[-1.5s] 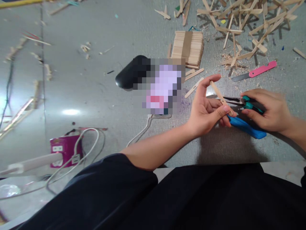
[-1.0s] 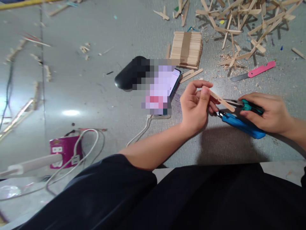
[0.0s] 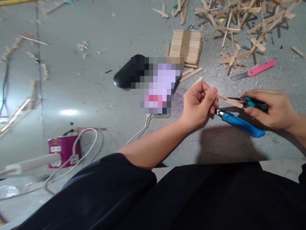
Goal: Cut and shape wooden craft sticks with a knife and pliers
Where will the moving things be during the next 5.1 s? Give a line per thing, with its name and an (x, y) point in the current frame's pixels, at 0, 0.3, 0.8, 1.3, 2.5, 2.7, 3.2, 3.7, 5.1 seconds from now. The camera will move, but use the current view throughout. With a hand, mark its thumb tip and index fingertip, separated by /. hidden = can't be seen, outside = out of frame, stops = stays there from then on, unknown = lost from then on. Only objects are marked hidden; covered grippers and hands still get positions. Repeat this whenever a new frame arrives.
slotted wooden craft stick: (228, 100) (228, 101) (226, 101) (220, 103) (228, 99) (229, 101) stops
left hand: (221, 84)/(208, 98) (222, 85)/(208, 99) (223, 85)/(210, 101) (225, 90)/(211, 106) (219, 85)/(216, 100) (221, 87)/(217, 101) (223, 88)/(217, 105) (219, 88)/(218, 103) (222, 90)/(219, 106)

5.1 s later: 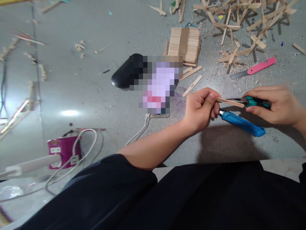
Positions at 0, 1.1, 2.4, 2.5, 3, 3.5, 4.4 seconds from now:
green-handled needle-nose pliers: (248, 102) (243, 95) (242, 95) (243, 93) stops
slotted wooden craft stick: (229, 102) (214, 87) (206, 75) (220, 86) (220, 86) (224, 99) (228, 104)
slotted wooden craft stick: (192, 86) (192, 86) (232, 108) (235, 109) (250, 108) (239, 104) (232, 104)
left hand: (221, 89)/(219, 105) (204, 78)/(204, 99) (206, 102)/(201, 95) (217, 111)/(213, 105) (212, 94)/(207, 108) (217, 103)/(206, 116) (221, 110)/(210, 119)
right hand: (244, 108)/(241, 105) (241, 101)/(243, 90) (241, 102)/(238, 86) (238, 109)/(234, 92) (248, 98)/(246, 101) (247, 112)/(241, 118) (237, 115)/(235, 119)

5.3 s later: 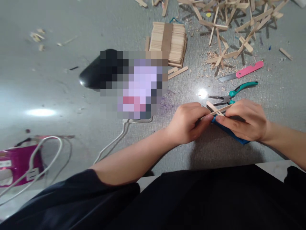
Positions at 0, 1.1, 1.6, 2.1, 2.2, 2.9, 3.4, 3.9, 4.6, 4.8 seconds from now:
slotted wooden craft stick: (219, 112) (209, 99) (202, 93) (202, 96) (203, 96) (195, 95) (197, 95) (200, 94) hidden hidden
slotted wooden craft stick: (216, 110) (210, 107) (201, 87) (202, 84) (202, 83) (199, 104) (199, 102) (200, 100) (203, 102) (203, 102)
left hand: (213, 117)/(209, 123) (201, 101)/(204, 107) (193, 95)/(197, 100) (196, 96)/(199, 102) (196, 97)/(199, 102) (195, 100)/(197, 106) (199, 104)/(198, 106) (201, 102)/(202, 97) (212, 128)/(217, 130) (213, 131)/(218, 134)
right hand: (220, 119)/(221, 122) (219, 133)/(211, 122) (227, 117)/(223, 116) (227, 108)/(225, 105) (219, 104)/(214, 94) (201, 105)/(190, 95) (203, 105)/(191, 99) (206, 96)/(200, 92) (190, 73)/(191, 70) (192, 71)/(189, 69)

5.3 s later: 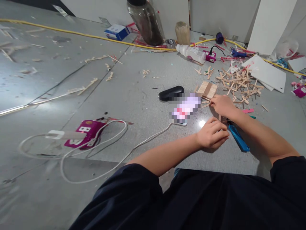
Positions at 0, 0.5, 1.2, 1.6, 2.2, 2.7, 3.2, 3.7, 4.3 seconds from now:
blue utility knife: (238, 137) (238, 137) (238, 137) (233, 140) (241, 165) (246, 148) (250, 145) (249, 134) (249, 135)
plain wooden craft stick: (207, 104) (207, 104) (232, 135) (226, 128) (218, 111) (223, 117) (224, 133) (221, 123) (222, 126)
left hand: (227, 138)/(228, 137) (226, 133)/(223, 135) (228, 136)/(227, 137) (220, 131)/(220, 135) (215, 116)/(215, 120) (219, 124)/(221, 121) (218, 136)/(220, 133) (214, 128)/(216, 125) (217, 131)/(211, 135)
right hand: (211, 104)/(211, 106) (213, 104)/(211, 104) (234, 131)/(231, 132) (233, 133)/(227, 133) (233, 150)/(229, 149) (231, 143)/(235, 141) (236, 143)/(238, 140) (235, 129)/(236, 121) (236, 133)/(237, 124)

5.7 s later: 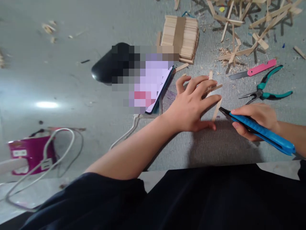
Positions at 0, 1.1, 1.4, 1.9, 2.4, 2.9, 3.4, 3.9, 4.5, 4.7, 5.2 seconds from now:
left hand: (218, 130)/(218, 103) (214, 124)/(224, 101) (213, 124)/(225, 100) (214, 124)/(226, 100) (213, 124)/(226, 100) stops
right hand: (232, 124)/(229, 117) (233, 125)/(226, 121) (232, 125)/(226, 121) (232, 125)/(227, 119) (232, 125)/(225, 120) (232, 124)/(223, 118) (235, 122)/(222, 118) (235, 122)/(222, 117) (234, 123)/(224, 118) stops

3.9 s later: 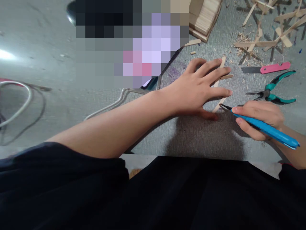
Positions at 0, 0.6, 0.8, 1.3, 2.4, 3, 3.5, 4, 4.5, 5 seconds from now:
blue utility knife: (262, 126) (260, 126) (259, 125) (259, 126) (260, 129) (257, 132) (256, 134) (257, 132) (263, 139) (254, 134)
left hand: (214, 114)/(229, 95) (213, 115)/(228, 95) (213, 116)/(229, 95) (213, 116)/(228, 96) (213, 121)/(229, 96) (210, 120)/(228, 98) (212, 124)/(228, 97) (209, 120)/(225, 99) (210, 120)/(225, 98) (215, 117)/(224, 96)
right hand: (237, 118)/(228, 110) (236, 119)/(229, 111) (235, 119)/(228, 111) (235, 119)/(229, 113) (235, 120)/(230, 115) (233, 123)/(229, 117) (239, 149)/(228, 119) (236, 128)/(228, 117) (242, 138)/(232, 123) (234, 132)/(229, 118)

